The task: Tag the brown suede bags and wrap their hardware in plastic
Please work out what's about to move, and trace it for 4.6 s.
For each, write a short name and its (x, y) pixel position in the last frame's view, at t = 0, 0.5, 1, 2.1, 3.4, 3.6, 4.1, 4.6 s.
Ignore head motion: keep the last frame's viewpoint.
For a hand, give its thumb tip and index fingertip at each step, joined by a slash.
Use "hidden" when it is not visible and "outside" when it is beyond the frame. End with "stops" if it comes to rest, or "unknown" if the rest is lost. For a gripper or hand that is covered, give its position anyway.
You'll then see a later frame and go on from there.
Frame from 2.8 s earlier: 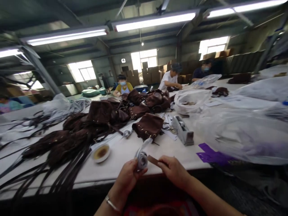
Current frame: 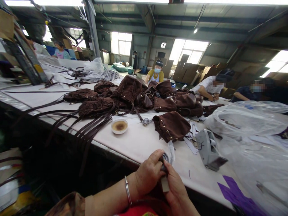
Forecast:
coiled bag strap in translucent wrap: (165, 161) (162, 160) (163, 160) (159, 156) (155, 161) (154, 160) (156, 162) (156, 163)
left hand: (163, 172)/(168, 165) (163, 173)/(161, 161) (164, 174)/(162, 162) (159, 166)/(159, 164) (159, 176)/(160, 166) (160, 173)/(161, 168) (162, 174)/(166, 174) (162, 175)/(165, 174)
right hand: (163, 160)/(159, 159) (166, 160)/(160, 158) (167, 162)/(162, 160) (164, 164)/(160, 164) (160, 164)/(157, 169) (159, 164)/(156, 167) (161, 166)/(158, 166) (161, 166)/(160, 170)

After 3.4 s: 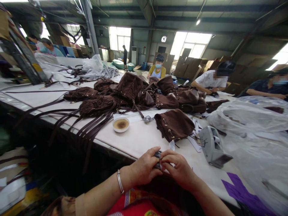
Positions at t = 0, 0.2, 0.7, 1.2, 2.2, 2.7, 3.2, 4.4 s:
coiled bag strap in translucent wrap: (158, 160) (157, 159) (159, 160) (159, 161) (161, 165) (160, 166) (160, 166) (157, 155)
left hand: (162, 174)/(163, 165) (163, 171)/(164, 166) (165, 173)/(170, 173) (165, 174)/(168, 173) (167, 177)/(170, 177) (167, 179)/(169, 178) (167, 189)/(166, 177) (158, 166)/(160, 159)
right hand: (163, 163)/(160, 168) (162, 163)/(159, 166) (164, 165)/(162, 165) (164, 164)/(164, 168) (165, 167)/(166, 172) (165, 170)/(165, 174) (164, 170)/(167, 178) (167, 181)/(166, 185)

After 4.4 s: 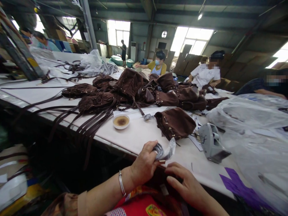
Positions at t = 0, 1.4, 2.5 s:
left hand: (159, 161)/(161, 155) (154, 152)/(156, 148) (150, 152)/(153, 150)
right hand: (168, 176)/(167, 180) (168, 153)/(172, 159) (159, 146)/(157, 147)

